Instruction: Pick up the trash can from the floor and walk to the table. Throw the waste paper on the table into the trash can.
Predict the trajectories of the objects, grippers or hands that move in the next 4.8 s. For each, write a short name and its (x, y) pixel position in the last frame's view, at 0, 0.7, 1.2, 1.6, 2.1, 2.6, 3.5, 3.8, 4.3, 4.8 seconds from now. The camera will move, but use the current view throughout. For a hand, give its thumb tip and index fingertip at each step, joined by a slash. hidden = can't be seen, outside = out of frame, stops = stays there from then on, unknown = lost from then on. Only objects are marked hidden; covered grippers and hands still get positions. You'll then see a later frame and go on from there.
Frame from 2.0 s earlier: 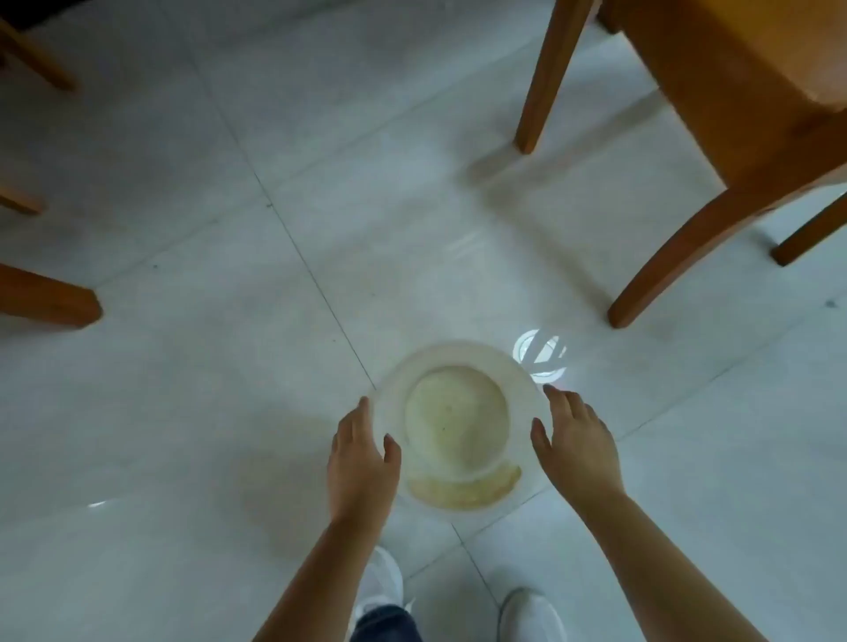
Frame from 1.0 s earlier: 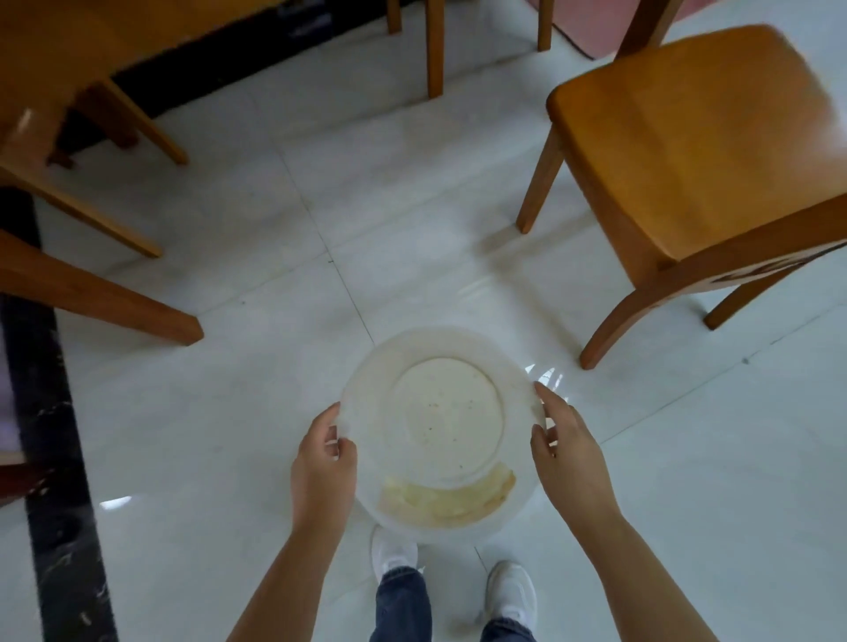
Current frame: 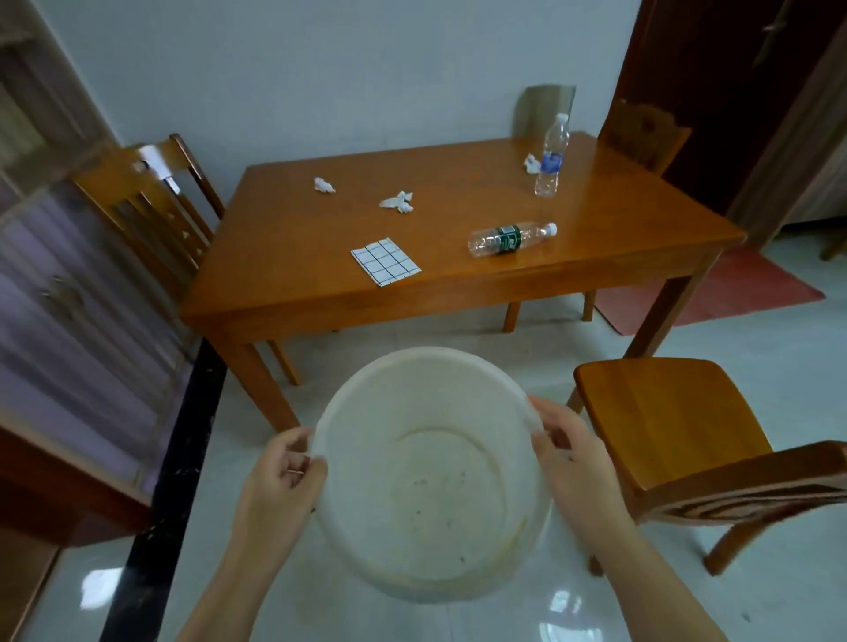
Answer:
translucent plastic trash can: (430, 473) (216, 349) (212, 270) (241, 187) (253, 169) (263, 166) (293, 147) (305, 138) (334, 137) (404, 132)
white grid-patterned paper: (385, 262) (385, 262) (385, 262) (385, 262) (385, 262) (380, 258) (369, 156) (344, 134) (339, 146) (409, 142)
left hand: (323, 459)/(320, 433) (119, 342)/(117, 310) (133, 249)/(126, 226) (178, 158)/(167, 136) (215, 141)/(202, 125) (227, 142)/(219, 123) (262, 122)/(257, 112) (283, 119)/(279, 106) (318, 117)/(315, 102) (383, 108)/(378, 96)
right hand: (527, 421)/(518, 394) (331, 297)/(321, 277) (309, 253)/(301, 236) (319, 196)/(314, 178) (371, 236)/(379, 230) (380, 271)/(382, 266) (382, 166)/(374, 156) (360, 140)/(352, 133) (366, 148)/(367, 142) (474, 176)/(475, 171)

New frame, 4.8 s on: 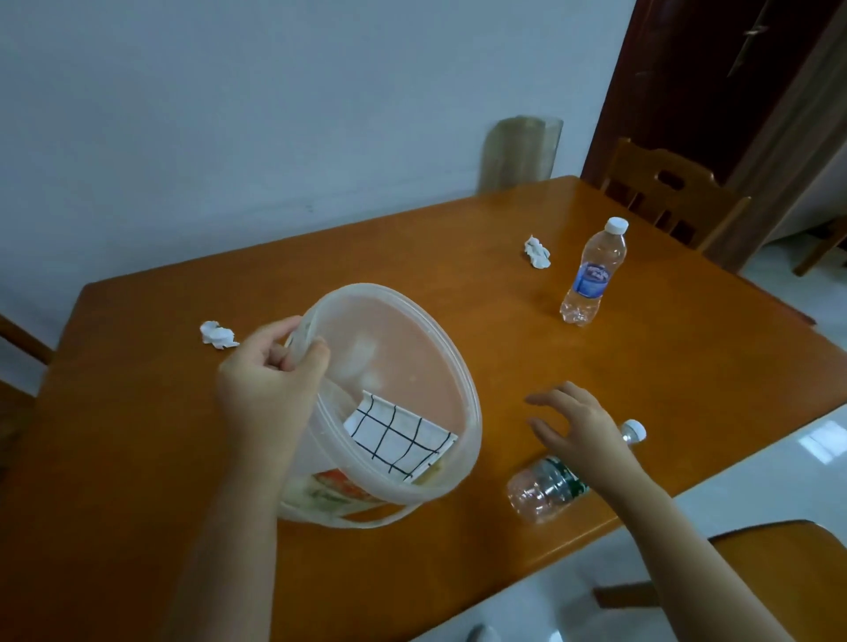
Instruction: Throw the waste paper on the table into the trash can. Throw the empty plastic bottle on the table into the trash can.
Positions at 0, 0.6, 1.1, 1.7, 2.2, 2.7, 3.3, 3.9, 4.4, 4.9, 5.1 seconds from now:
translucent plastic trash can: (381, 404) (457, 381) (432, 383) (409, 377) (407, 388) (427, 388) (542, 303) (557, 278) (549, 269) (548, 280) (550, 293)
white grid-patterned paper: (400, 437) (484, 409) (452, 414) (414, 405) (406, 418) (433, 428) (554, 326) (584, 290) (575, 280) (574, 291) (578, 306)
green-label plastic bottle: (565, 478) (574, 469) (565, 489) (552, 511) (606, 455) (475, 392) (528, 342) (572, 292) (565, 281) (564, 292) (568, 306)
blue-label plastic bottle: (593, 277) (593, 277) (593, 277) (593, 277) (593, 277) (593, 277) (593, 277) (593, 277) (593, 277) (599, 279) (613, 264)
left hand: (318, 339)/(301, 305) (402, 319)/(386, 293) (383, 316)/(374, 284) (364, 313)/(355, 287) (355, 333)/(345, 306) (372, 337)/(358, 310) (504, 261)/(483, 240) (517, 240)/(500, 219) (506, 231)/(490, 216) (499, 244)/(489, 229) (498, 256)/(483, 241)
right hand: (527, 416)/(523, 396) (566, 468)/(559, 431) (549, 496)/(553, 448) (535, 515)/(544, 469) (576, 474)/(616, 429) (459, 425)/(471, 360) (514, 357)/(510, 312) (605, 281)/(610, 253) (593, 258)/(621, 227) (602, 257)/(628, 234) (634, 234)/(659, 222)

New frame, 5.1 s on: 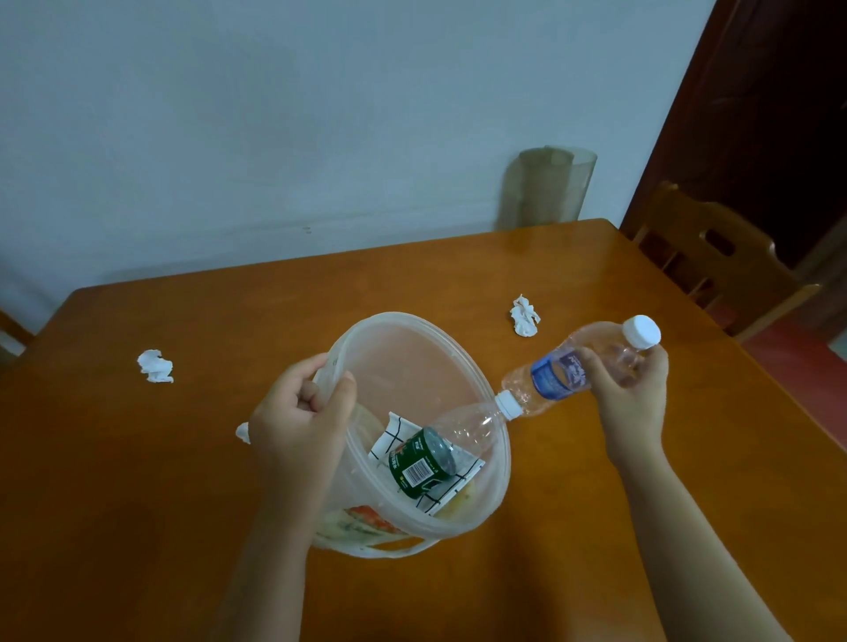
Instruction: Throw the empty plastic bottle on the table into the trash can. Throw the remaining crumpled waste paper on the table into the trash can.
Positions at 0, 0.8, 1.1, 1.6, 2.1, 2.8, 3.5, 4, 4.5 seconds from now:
translucent plastic trash can: (413, 433) (322, 586) (318, 577) (449, 439) (488, 336) (463, 316) (490, 348) (502, 417) (450, 483)
white grid-patterned paper: (429, 470) (337, 638) (328, 634) (474, 479) (511, 362) (480, 336) (513, 375) (535, 452) (497, 510)
green-label plastic bottle: (431, 457) (350, 623) (343, 626) (473, 477) (511, 359) (484, 333) (519, 367) (542, 442) (502, 499)
blue-label plastic bottle: (569, 369) (469, 449) (434, 463) (464, 406) (485, 326) (456, 316) (487, 340) (508, 391) (462, 433)
crumpled white tissue: (524, 316) (524, 316) (524, 316) (524, 316) (524, 316) (520, 316) (568, 383) (621, 446) (633, 400)
left hand: (348, 374)/(334, 351) (244, 496)/(220, 477) (239, 497)/(214, 471) (373, 373)/(359, 344) (430, 295)/(420, 269) (408, 291)/(402, 267) (429, 321)/(417, 298) (415, 378)/(407, 359) (337, 440)/(318, 424)
right hand: (581, 348)/(629, 332) (508, 438)/(544, 405) (453, 454)/(485, 407) (519, 385)/(523, 362) (567, 334)/(571, 316) (511, 337)/(509, 322) (567, 402)/(558, 386) (612, 461)/(607, 455) (620, 415)/(625, 408)

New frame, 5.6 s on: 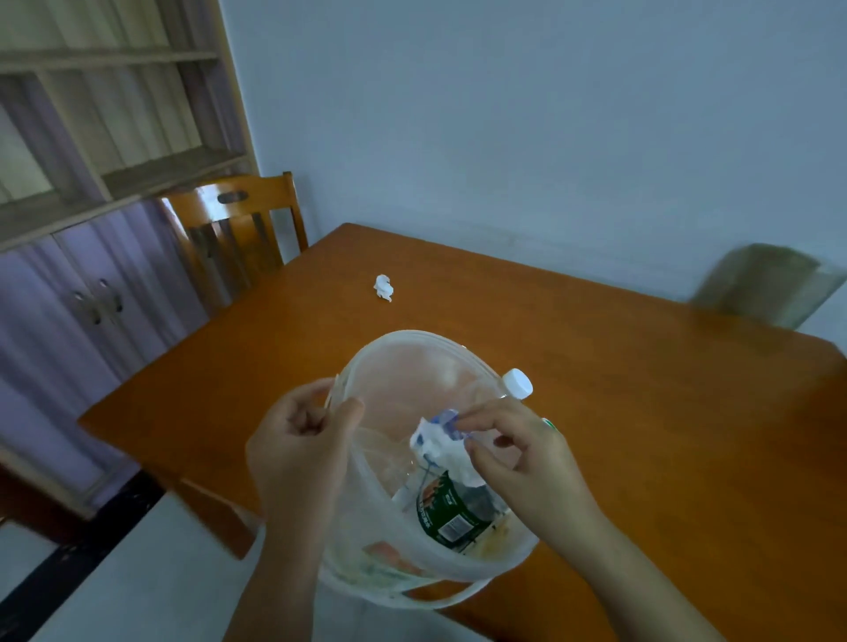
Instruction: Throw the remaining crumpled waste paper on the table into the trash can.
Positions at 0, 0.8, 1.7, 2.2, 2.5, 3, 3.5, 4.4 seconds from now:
translucent plastic trash can: (426, 467) (345, 335) (354, 312) (276, 327) (189, 338) (171, 323) (235, 274) (281, 264)
white grid-patterned paper: hidden (361, 356) (367, 330) (290, 347) (200, 359) (176, 344) (239, 290) (286, 281)
green-label plastic bottle: (462, 504) (365, 353) (371, 328) (295, 345) (205, 356) (179, 342) (242, 289) (290, 278)
blue-label plastic bottle: (457, 421) (355, 315) (364, 298) (293, 308) (205, 317) (186, 305) (247, 260) (297, 254)
small crumpled white tissue: (446, 379) (446, 379) (461, 400) (413, 381) (312, 342) (227, 309) (239, 293) (258, 272)
long crumpled white tissue: (446, 354) (446, 354) (446, 354) (446, 354) (446, 354) (446, 354) (446, 354) (426, 360)
left hand: (356, 399)/(343, 386) (290, 297)/(278, 282) (311, 277)/(303, 264) (228, 286)/(219, 278) (145, 293)/(134, 284) (137, 283)/(129, 271) (205, 239)/(198, 228) (255, 232)/(247, 217)
right hand: (464, 440)/(448, 431) (462, 363)/(459, 349) (454, 396)/(457, 385) (403, 378)/(407, 372) (306, 346)/(298, 327) (216, 312)/(212, 293) (317, 292)/(317, 272) (414, 358)/(427, 357)

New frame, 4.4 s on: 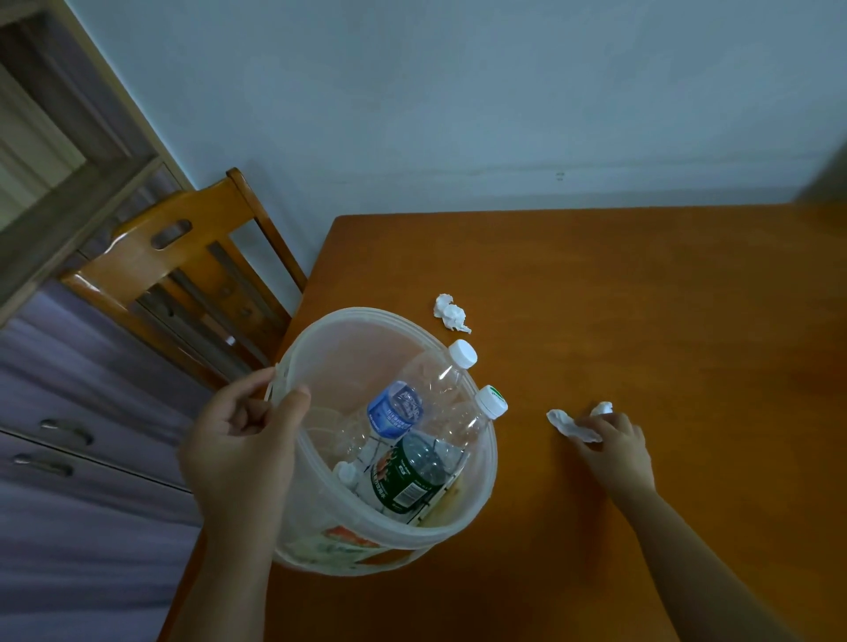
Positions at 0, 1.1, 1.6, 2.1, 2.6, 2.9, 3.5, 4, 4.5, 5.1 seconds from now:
translucent plastic trash can: (384, 439) (201, 493) (183, 478) (192, 442) (217, 365) (238, 320) (258, 306) (225, 355) (195, 442) (193, 462)
white grid-patterned paper: (413, 477) (226, 536) (204, 518) (211, 483) (239, 395) (260, 347) (280, 330) (247, 385) (211, 484) (212, 507)
green-label plastic bottle: (417, 467) (231, 525) (207, 510) (214, 477) (241, 388) (262, 339) (283, 322) (250, 375) (215, 473) (212, 497)
blue-label plastic bottle: (402, 405) (227, 452) (203, 439) (219, 401) (234, 332) (255, 293) (276, 283) (243, 327) (214, 409) (214, 428)
small crumpled white tissue: (347, 473) (164, 518) hidden hidden hidden hidden hidden hidden hidden hidden
long crumpled white tissue: (580, 424) (466, 460) (339, 395) (235, 412) (192, 379) (213, 335) (231, 320) (197, 372) (170, 457) (178, 470)
crumpled white tissue: (451, 314) (451, 314) (451, 314) (451, 314) (451, 314) (451, 314) (445, 319) (443, 394) (447, 453) (298, 397)
left hand: (301, 387)/(280, 373) (122, 422)/(95, 409) (112, 401)/(80, 386) (130, 367)/(90, 354) (148, 310)/(123, 296) (176, 279)/(153, 265) (190, 272)/(171, 258) (158, 317)/(138, 303) (123, 386)/(104, 371) (123, 391)/(107, 368)
right hand: (571, 433)/(580, 419) (450, 482)/(456, 478) (326, 424)/(303, 432) (252, 404)/(236, 381) (398, 336)/(404, 311) (436, 331)/(451, 310) (435, 332)/(449, 310) (433, 397)/(441, 384) (436, 461)/(443, 465) (275, 428)/(270, 419)

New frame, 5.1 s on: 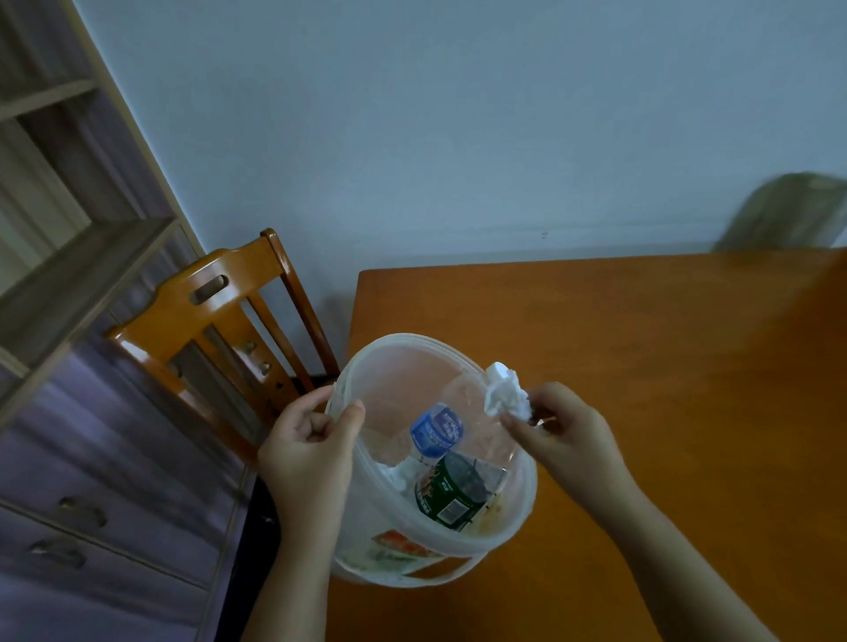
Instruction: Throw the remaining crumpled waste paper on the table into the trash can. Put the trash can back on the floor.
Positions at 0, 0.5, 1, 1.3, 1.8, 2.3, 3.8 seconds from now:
translucent plastic trash can: (430, 458) (409, 463) (436, 491) (596, 569) outside outside outside
white grid-patterned paper: (461, 492) (448, 498) (479, 546) outside outside hidden outside
green-label plastic bottle: (458, 484) (444, 488) (475, 524) (650, 622) outside hidden outside
blue-label plastic bottle: (443, 426) (428, 425) (462, 450) (634, 524) outside hidden outside
crumpled white tissue: hidden hidden (399, 539) (551, 616) outside outside outside
long crumpled white tissue: (398, 474) (370, 477) (391, 499) (541, 569) outside outside outside
crumpled white tissue: (506, 394) (380, 477) (408, 503) (563, 576) outside outside outside
left hand: (355, 403)/(338, 384) (321, 411)/(305, 397) (340, 437)/(320, 418) (488, 481)/(471, 459) outside outside outside
right hand: (501, 418)/(502, 409) (537, 442)/(546, 422) (560, 514)/(566, 480) (748, 636)/(740, 584) outside unknown

